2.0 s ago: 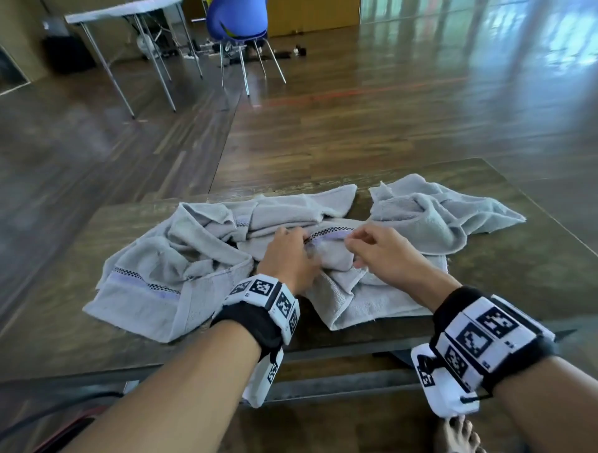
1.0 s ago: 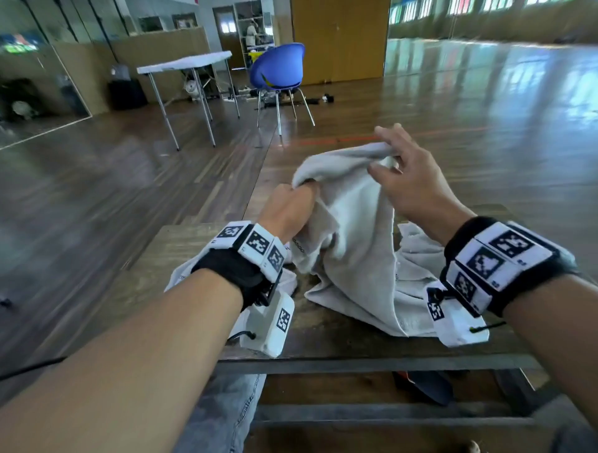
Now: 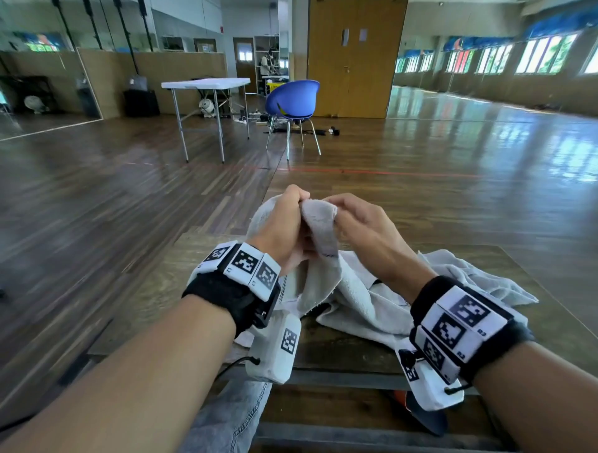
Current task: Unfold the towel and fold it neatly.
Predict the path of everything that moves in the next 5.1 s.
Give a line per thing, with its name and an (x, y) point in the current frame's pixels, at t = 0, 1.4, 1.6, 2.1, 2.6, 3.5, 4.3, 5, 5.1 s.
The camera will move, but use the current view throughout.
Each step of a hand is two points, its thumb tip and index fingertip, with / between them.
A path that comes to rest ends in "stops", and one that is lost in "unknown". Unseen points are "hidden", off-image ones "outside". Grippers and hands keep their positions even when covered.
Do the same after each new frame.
grey towel with checkered stripe: (335, 273) (397, 276) (413, 287) (394, 346) (387, 315) (360, 194) (347, 214) (374, 241) (380, 248)
left hand: (311, 198)/(339, 216) (327, 222)/(320, 233) (342, 213)/(335, 230) (341, 299)/(334, 303) (371, 272)/(356, 272) (343, 174)/(336, 179) (314, 195)/(310, 195) (316, 233)/(296, 243) (315, 236)/(293, 248)
right hand: (327, 210)/(316, 211) (459, 192)/(455, 202) (486, 226)/(490, 237) (427, 326)/(433, 337) (399, 271)/(400, 282) (380, 167)/(379, 171) (398, 197)/(397, 206) (438, 232)/(439, 247) (450, 237)/(456, 258)

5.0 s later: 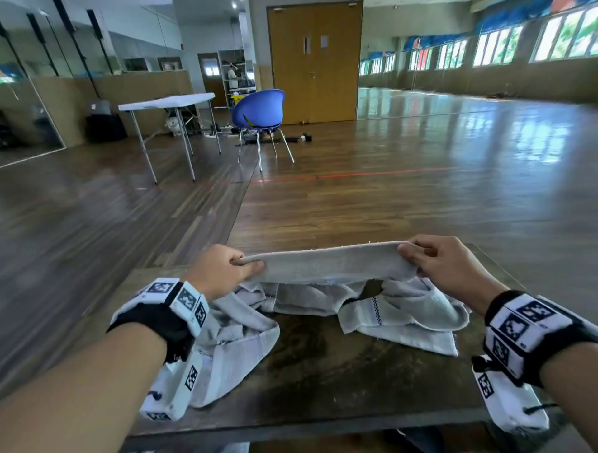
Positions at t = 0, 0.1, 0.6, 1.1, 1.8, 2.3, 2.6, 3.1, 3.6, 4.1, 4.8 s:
grey towel with checkered stripe: (329, 264) (334, 275) (354, 330) (335, 342) (322, 329) (321, 317) (320, 320) (364, 335) (376, 334) (378, 333) (382, 334)
left hand: (264, 262)/(241, 278) (259, 269)/(233, 286) (261, 308)/(236, 331) (256, 305)/(239, 327) (269, 264)/(263, 267) (270, 254)/(267, 258) (240, 308)/(236, 311) (387, 295)/(384, 285) (395, 285)/(391, 289) (402, 287)/(398, 284) (393, 290)/(392, 292)
right hand: (398, 246)/(401, 262) (410, 253)/(419, 276) (465, 297)/(464, 321) (416, 284)/(424, 305) (352, 264)/(358, 269) (353, 257)/(358, 263) (347, 271)/(350, 269) (384, 295)/(394, 288) (399, 293)/(406, 280) (401, 290)/(408, 287) (401, 287)/(397, 280)

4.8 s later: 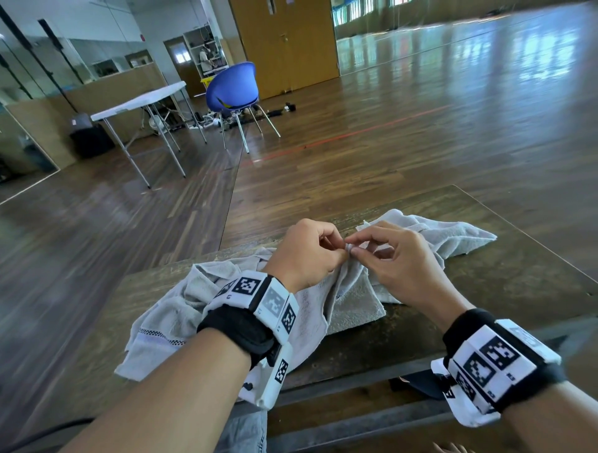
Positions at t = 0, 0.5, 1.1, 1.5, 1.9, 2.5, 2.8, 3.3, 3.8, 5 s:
grey towel with checkered stripe: (338, 299) (343, 300) (347, 302) (342, 296) (321, 291) (304, 280) (296, 285) (300, 289) (286, 264) (311, 335)
left hand: (345, 253)/(343, 256) (345, 252)/(342, 253) (353, 253)/(350, 254) (331, 275)/(324, 285) (278, 264)/(279, 280) (222, 255)/(223, 258) (217, 261)/(225, 261) (218, 262)/(219, 262) (183, 203)/(186, 204) (229, 309)/(224, 320)
right hand: (353, 249)/(346, 242) (354, 251)/(352, 249) (353, 249)/(351, 245) (367, 236)/(362, 234) (377, 224)/(373, 224) (378, 182)/(371, 184) (374, 183)/(366, 184) (388, 196)/(382, 196) (375, 167)/(368, 169) (377, 273)/(383, 283)

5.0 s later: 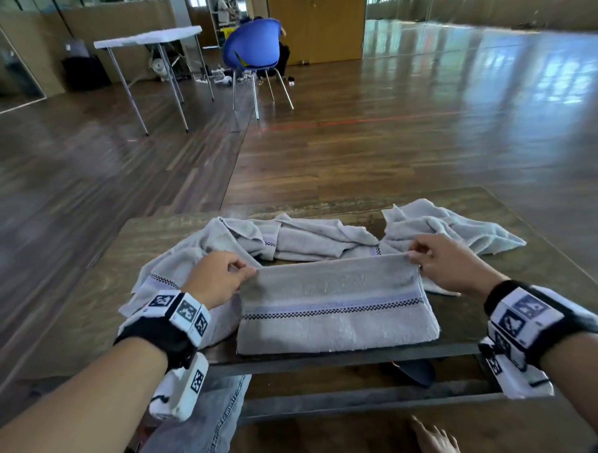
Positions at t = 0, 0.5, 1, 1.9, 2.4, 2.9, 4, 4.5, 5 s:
grey towel with checkered stripe: (336, 306) (334, 309) (349, 207) (344, 276) (351, 305) (350, 305) (352, 308) (337, 307) (329, 306)
left hand: (254, 268)/(248, 278) (263, 274)/(257, 281) (258, 219)/(256, 212) (265, 290)/(254, 290) (317, 298)/(302, 310) (344, 293)/(342, 265) (318, 290)/(305, 263) (279, 286)/(273, 261) (282, 284)/(261, 284)
right hand: (411, 257)/(418, 267) (399, 262)/(399, 268) (446, 209)/(446, 201) (432, 297)/(442, 294) (389, 303)/(401, 317) (349, 295)/(348, 265) (380, 298)/(399, 264) (385, 297)/(413, 262) (358, 295)/(383, 251)

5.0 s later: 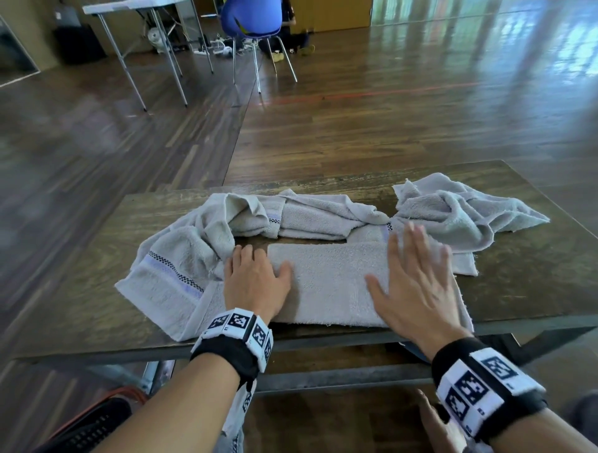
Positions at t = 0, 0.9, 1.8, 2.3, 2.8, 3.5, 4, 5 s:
grey towel with checkered stripe: (336, 284) (383, 286) (425, 274) (420, 271) (416, 275) (414, 270) (414, 280) (405, 284)
left hand: (286, 261)/(265, 262) (395, 232)/(375, 244) (473, 326)/(451, 291) (468, 304)/(461, 306) (479, 322)/(466, 319) (442, 299)/(434, 255) (435, 293)/(407, 246) (388, 274)/(381, 241)
right hand: (368, 272)/(395, 226) (420, 226)/(378, 249) (463, 292)/(466, 288) (477, 284)/(464, 308) (459, 288)/(468, 311) (430, 266)/(422, 246) (430, 262)/(420, 241) (421, 275)/(445, 244)

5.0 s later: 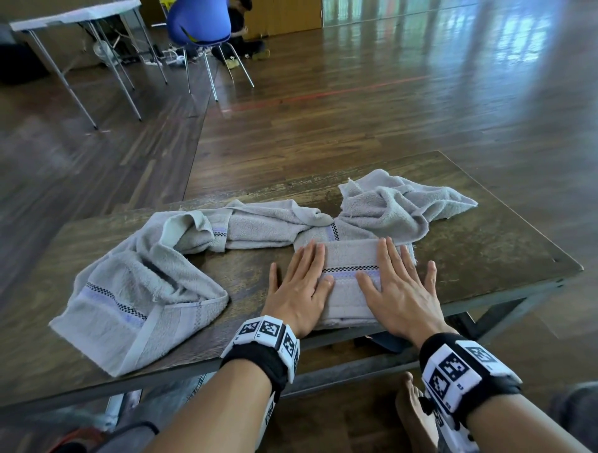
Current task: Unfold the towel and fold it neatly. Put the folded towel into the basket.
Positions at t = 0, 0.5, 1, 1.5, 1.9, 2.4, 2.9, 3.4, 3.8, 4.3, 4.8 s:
grey towel with checkered stripe: (348, 282) (343, 281) (313, 272) (41, 353) outside outside outside outside outside outside hidden
left hand: (330, 275)/(323, 243) (328, 269)/(304, 280) (304, 263)/(299, 261) (17, 346)/(40, 334) outside outside outside outside outside outside (29, 358)/(28, 376)
right hand: (361, 271)/(383, 238) (360, 272)/(383, 238) (337, 242)/(361, 219) (108, 314)/(106, 269) outside outside outside outside outside outside (48, 350)/(68, 365)

